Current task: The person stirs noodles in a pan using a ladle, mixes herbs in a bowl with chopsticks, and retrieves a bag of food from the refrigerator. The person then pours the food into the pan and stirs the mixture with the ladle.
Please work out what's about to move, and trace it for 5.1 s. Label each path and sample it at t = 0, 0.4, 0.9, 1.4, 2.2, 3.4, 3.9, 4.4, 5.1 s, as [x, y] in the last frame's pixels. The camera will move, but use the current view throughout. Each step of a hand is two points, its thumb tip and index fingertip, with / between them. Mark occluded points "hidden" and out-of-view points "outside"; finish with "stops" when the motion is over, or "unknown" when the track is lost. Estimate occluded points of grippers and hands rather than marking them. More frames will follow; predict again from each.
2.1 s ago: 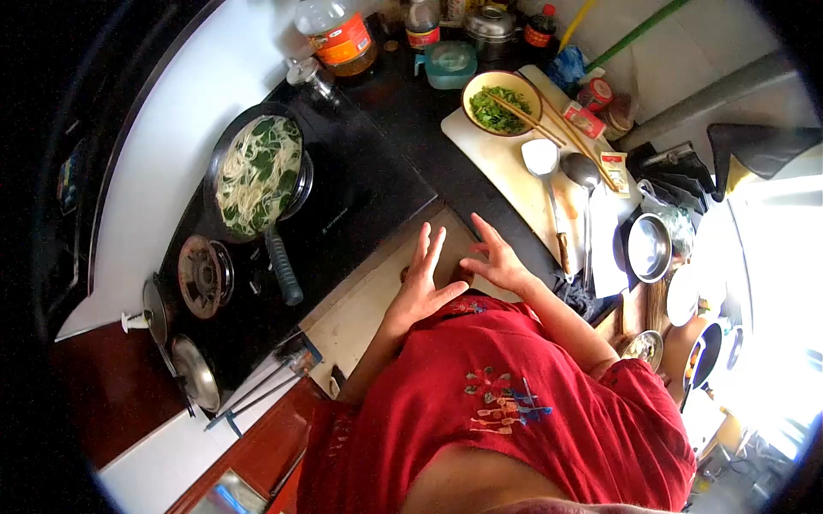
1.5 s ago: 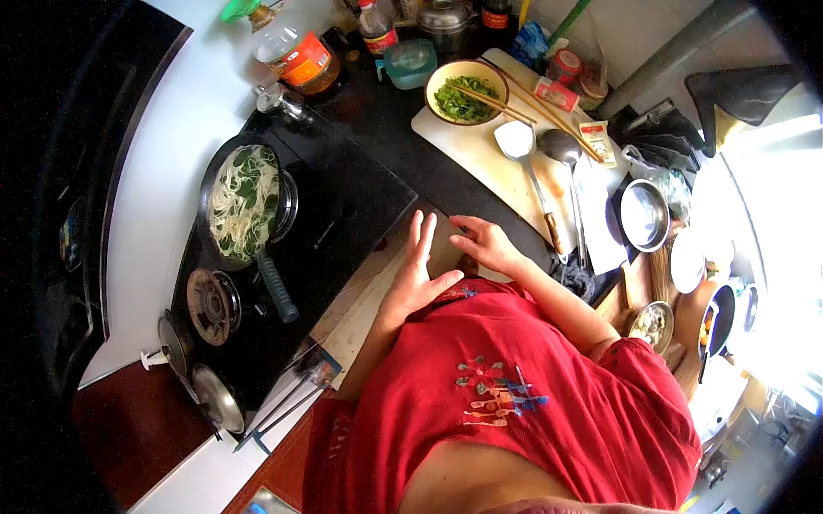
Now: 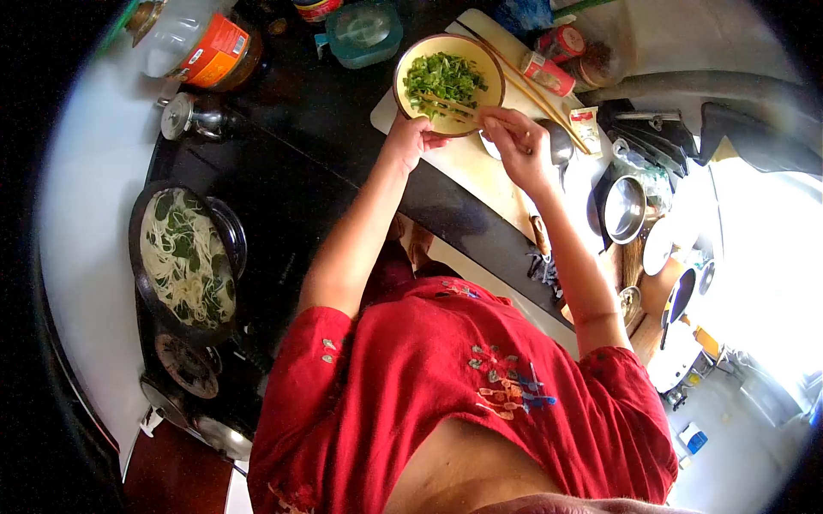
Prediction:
yellow bowl of chopped herbs: [449, 85] [431, 138] [428, 258] [426, 313] [350, 392] [269, 461] [267, 466] [264, 465] [255, 477]
pair of wooden chopsticks: [473, 114] [522, 137] [499, 268] [492, 332] [432, 375] [348, 409] [323, 425] [329, 428] [303, 429]
left hand: [431, 121]/[438, 110] [410, 176]/[410, 147] [405, 277]/[408, 242] [406, 323]/[393, 290] [323, 376]/[328, 337] [274, 439]/[258, 397] [277, 440]/[259, 403] [270, 441]/[260, 407] [269, 457]/[249, 418]
right hand: [493, 120]/[489, 112] [550, 156]/[544, 140] [535, 292]/[526, 278] [529, 354]/[517, 342] [478, 423]/[452, 403] [391, 484]/[364, 449] [344, 489]/[328, 454] [339, 502]/[325, 463] [298, 477]/[294, 446]

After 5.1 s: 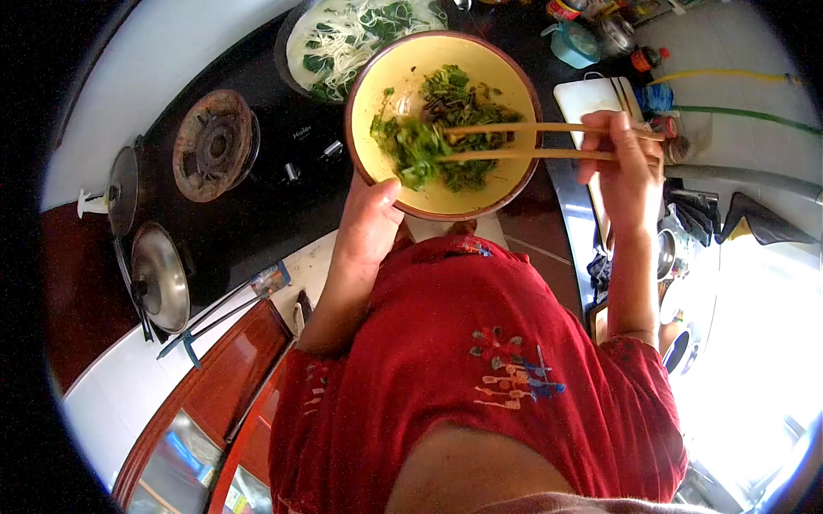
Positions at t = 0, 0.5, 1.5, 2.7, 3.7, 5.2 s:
yellow bowl of chopped herbs: [444, 126] [434, 128] [415, 127] [389, 110] [358, 118] [309, 147]
pair of wooden chopsticks: [550, 141] [548, 135] [535, 131] [467, 85] [408, 91] [507, 29]
left hand: [389, 182]/[395, 135] [383, 190]/[380, 134] [372, 192]/[370, 142] [335, 172]/[344, 128] [311, 185]/[318, 137] [279, 211]/[282, 175]
right hand: [629, 114]/[589, 119] [635, 122]/[591, 118] [597, 121]/[565, 120] [533, 62]/[499, 73] [467, 64]/[440, 77] [567, 20]/[557, 18]

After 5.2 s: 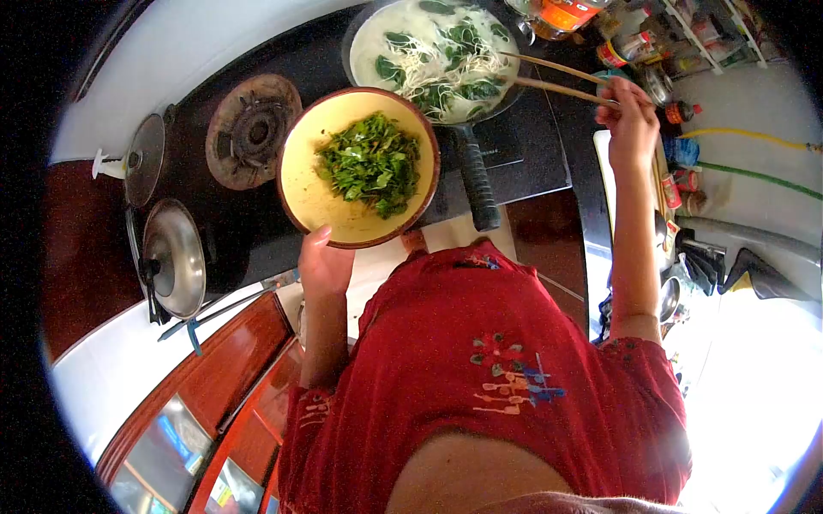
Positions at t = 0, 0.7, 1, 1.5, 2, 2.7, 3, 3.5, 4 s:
yellow bowl of chopped herbs: [359, 167] [313, 189] [307, 189] [325, 182] [327, 181] [316, 169] [314, 170] [311, 173] [305, 179]
pair of wooden chopsticks: [566, 81] [507, 33] [483, 86] [501, 23] [488, 17] [483, 52] [510, 34] [512, 43] [480, 22]
left hand: [324, 228]/[327, 190] [299, 259]/[289, 225] [291, 259]/[286, 221] [315, 256]/[303, 220] [324, 255]/[307, 225] [308, 240]/[294, 209] unknown
right hand: [624, 83]/[614, 79] [553, 26]/[543, 30] [508, 72]/[501, 68] [527, 44]/[510, 35] outside/[493, 3] [492, 54]/[485, 50] [521, 17]/[513, 14] [531, 21]/[520, 29] [511, 4]/[500, 12]

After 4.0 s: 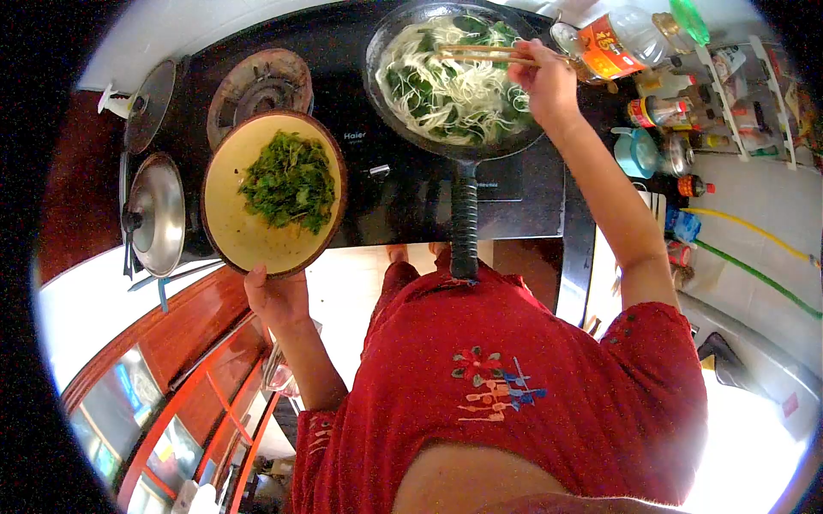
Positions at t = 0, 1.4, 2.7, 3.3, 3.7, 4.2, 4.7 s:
yellow bowl of chopped herbs: [274, 193] [273, 194] [277, 185] [274, 184] [289, 175] [281, 180] [282, 179]
pair of wooden chopsticks: [495, 54] [505, 28] [521, 50] [503, 66] [551, 81] [454, 90] [533, 67]
left hand: [258, 267]/[243, 231] [256, 267]/[250, 225] [259, 259]/[255, 218] [253, 257]/[250, 218] [270, 251]/[263, 209] [259, 254]/[257, 211] [261, 252]/[256, 211]
right hand: [535, 41]/[520, 47] [550, 22]/[535, 24] [535, 44]/[539, 39] [523, 68]/[519, 63] [580, 63]/[568, 68] [483, 78]/[476, 75] [552, 54]/[545, 52]

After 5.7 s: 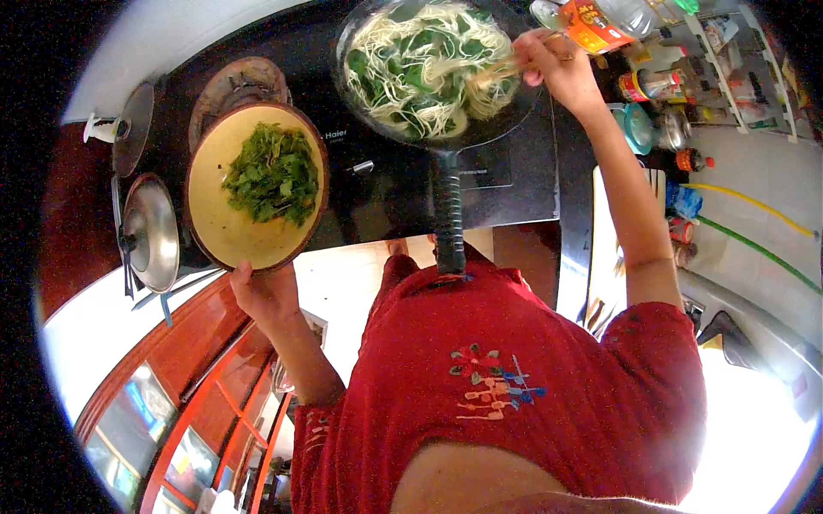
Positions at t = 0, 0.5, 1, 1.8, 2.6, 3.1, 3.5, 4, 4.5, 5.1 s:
yellow bowl of chopped herbs: [256, 186] [246, 186] [241, 183] [240, 194] [240, 187] [243, 183] [245, 180] [238, 178] [241, 177] [239, 191]
pair of wooden chopsticks: [502, 67] [490, 54] [467, 47] [468, 24] [496, 16] [528, 40] [518, 42] [493, 43] [494, 80] [471, 60]
left hand: [242, 265]/[235, 223] [232, 263]/[227, 225] [232, 259]/[226, 218] [236, 272]/[228, 232] [234, 267]/[226, 228] [232, 261]/[227, 221] [231, 257]/[228, 219] [222, 254]/[221, 215] [225, 254]/[223, 212] [223, 269]/[218, 222]
right hand: [527, 40]/[519, 48] [512, 30]/[506, 35] [477, 24]/[476, 18] outside outside [551, 11]/[545, 21] [543, 19]/[534, 26] [521, 19]/[514, 25] [518, 36]/[512, 50] [493, 40]/[491, 43]

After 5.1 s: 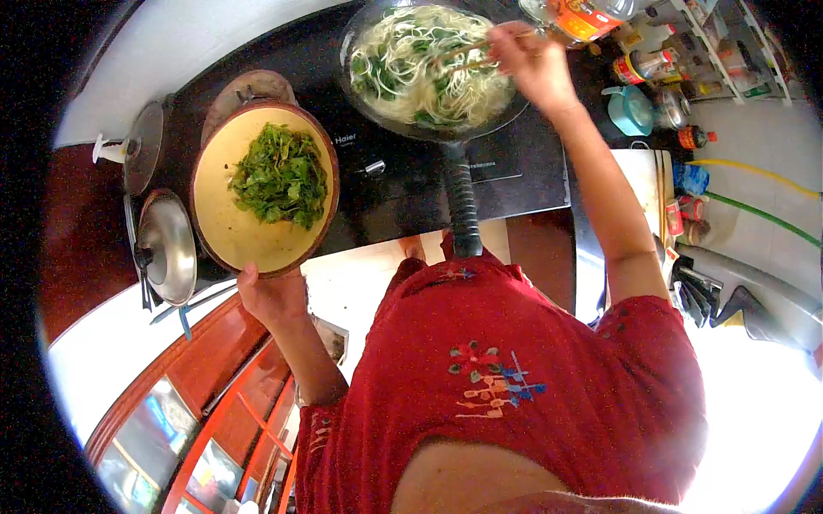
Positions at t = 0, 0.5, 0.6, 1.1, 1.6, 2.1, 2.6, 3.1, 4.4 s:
yellow bowl of chopped herbs: [264, 188] [293, 196] [325, 185] [589, 205] [635, 201] [644, 189] stops
pair of wooden chopsticks: [473, 57] [556, 80] [596, 77] [658, 197] [672, 221] [648, 203] [643, 209] stops
left hand: [249, 265]/[241, 223] [265, 265]/[264, 215] [288, 256]/[291, 205] [542, 235]/[545, 197] [616, 210]/[615, 201] [629, 203]/[623, 194] [548, 234]/[544, 239] [580, 232]/[569, 265] [523, 358]/[531, 349]
right hand: [493, 36]/[491, 40] [598, 72]/[584, 69] [664, 107]/[643, 94] [694, 247]/[688, 243] [688, 268]/[682, 257] [662, 240]/[655, 232] [631, 233]/[627, 239] [597, 212]/[584, 224] [485, 391]/[522, 342]

